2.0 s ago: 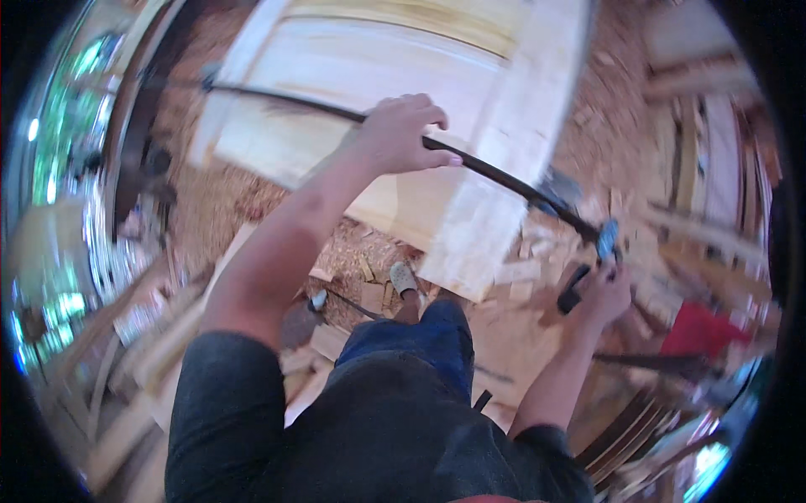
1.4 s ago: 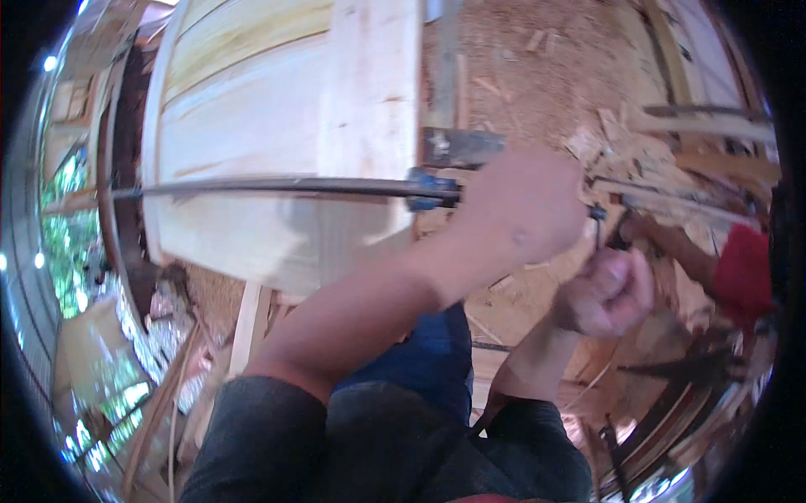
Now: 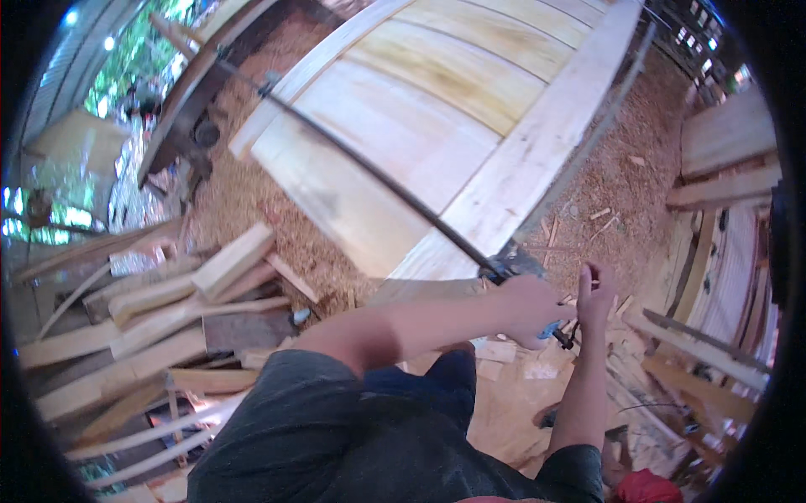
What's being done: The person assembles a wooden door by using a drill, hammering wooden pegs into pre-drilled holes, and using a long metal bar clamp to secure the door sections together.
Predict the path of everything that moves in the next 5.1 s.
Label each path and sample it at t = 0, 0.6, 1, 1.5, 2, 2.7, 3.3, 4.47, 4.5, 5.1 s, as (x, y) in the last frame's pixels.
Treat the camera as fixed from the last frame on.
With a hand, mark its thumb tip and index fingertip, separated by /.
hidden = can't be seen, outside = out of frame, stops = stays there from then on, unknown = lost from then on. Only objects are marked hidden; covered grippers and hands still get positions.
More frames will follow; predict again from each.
long metal bar clamp: (365, 166) (383, 195) (370, 181) (368, 160) (344, 140) (344, 137) (274, 95) stops
left hand: (540, 342)/(565, 316) (532, 320)/(552, 311) (528, 311)/(547, 305) (534, 321)/(560, 304) (552, 323)/(567, 315) (555, 322)/(570, 317) (255, 291)/(258, 288) (223, 152)/(227, 150) (223, 145)/(227, 143) (201, 85)/(204, 81)
right hand: (587, 276)/(590, 270) (564, 324)/(566, 322) (552, 324)/(568, 321) (568, 333)/(549, 338) (583, 341)/(567, 341) (587, 338)/(565, 354) (487, 211)/(505, 209) (327, 91)/(338, 106) (320, 85)/(331, 100) (288, 65)/(301, 78)

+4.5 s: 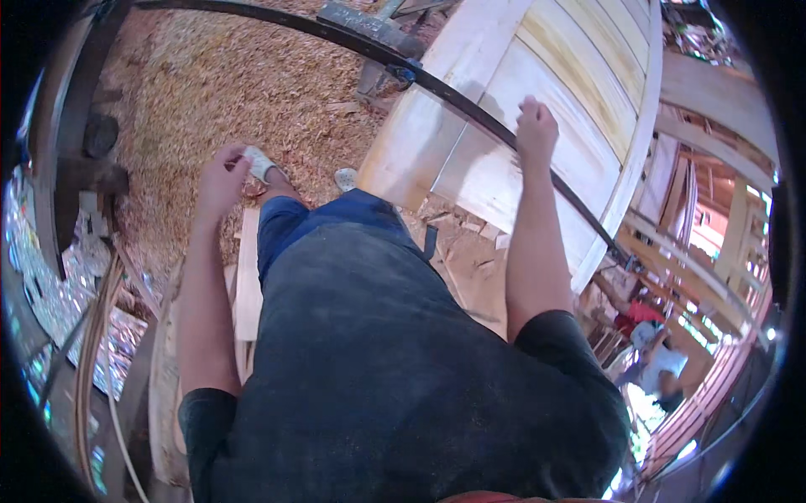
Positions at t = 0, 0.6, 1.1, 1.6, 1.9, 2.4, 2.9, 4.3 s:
left hand: (248, 160)/(245, 151) (138, 63)/(139, 50) (166, 14)/(180, 2) outside outside outside unknown
right hand: (524, 97)/(519, 110) (416, 15)/(427, 39) (413, 27)/(416, 46) outside/(281, 5) (245, 45)/(241, 56) (237, 52)/(221, 81) outside outside

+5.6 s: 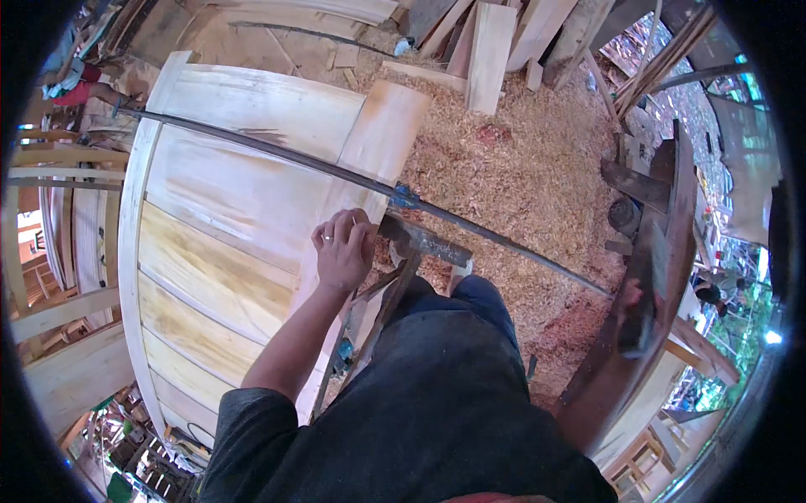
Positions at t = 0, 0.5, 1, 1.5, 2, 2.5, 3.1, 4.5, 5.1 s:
dark wooden club mallet: (645, 289) (445, 188) (683, 242) (459, 164) (681, 242) (420, 199) (626, 203) (634, 175) (559, 63)
left hand: (367, 240)/(361, 228) (368, 242)/(362, 226) (368, 244)/(366, 227) (367, 241)/(365, 223) (364, 241)/(360, 221) (363, 240)/(363, 221) (350, 227)/(338, 209) (458, 221)/(449, 231) (480, 220)/(468, 241)
right hand: (658, 289)/(638, 278) (495, 167)/(481, 176) (685, 239)/(676, 231) (495, 166)/(463, 178) (697, 248)/(683, 235) (441, 182)/(422, 190) (595, 295)/(588, 277) (641, 188)/(639, 198) (557, 63)/(556, 75)

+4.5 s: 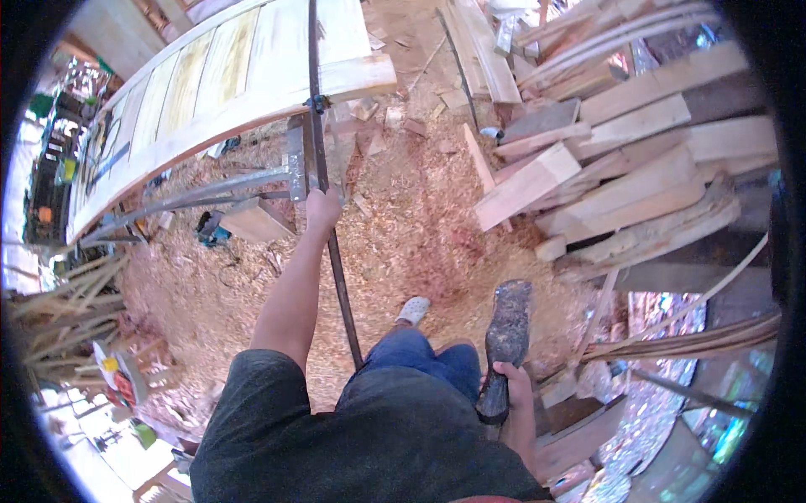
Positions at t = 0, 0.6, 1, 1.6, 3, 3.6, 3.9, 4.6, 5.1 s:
dark wooden club mallet: (506, 346) (538, 192) (502, 95) (451, 22) (422, 15) (458, 23) outside (451, 5) outside
left hand: (330, 189)/(324, 196) (335, 193)/(317, 201) (297, 110)/(282, 116) (324, 23)/(309, 36) (323, 21)/(304, 34) (291, 56)/(299, 72) (289, 62)/(295, 78) (301, 58)/(290, 83) (297, 62)/(289, 88)
right hand: (499, 363)/(489, 372) (538, 190)/(529, 201) (505, 96)/(501, 109) (450, 22)/(452, 29) (425, 13)/(428, 22) (467, 26)/(468, 37) outside/(459, 4) (470, 10)/(466, 14) outside/(482, 1)

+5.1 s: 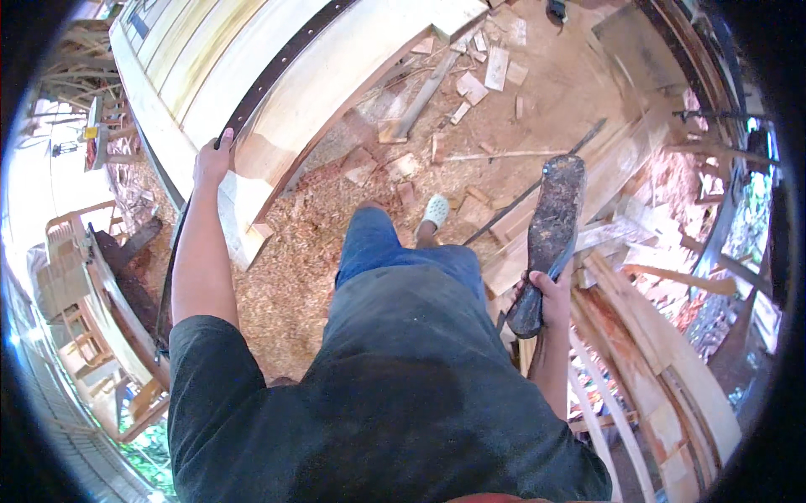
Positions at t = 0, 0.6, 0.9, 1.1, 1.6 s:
dark wooden club mallet: (549, 241) (372, 7) outside (230, 13) (262, 7)
left hand: (230, 129)/(222, 141) (247, 134)/(237, 155) (250, 140)/(246, 153) (258, 132)/(253, 148) (260, 126)/(252, 141)
right hand: (535, 273)/(541, 261) (391, 68)/(411, 42) (265, 17)/(282, 8) (254, 16)/(263, 15) (287, 18)/(296, 11)

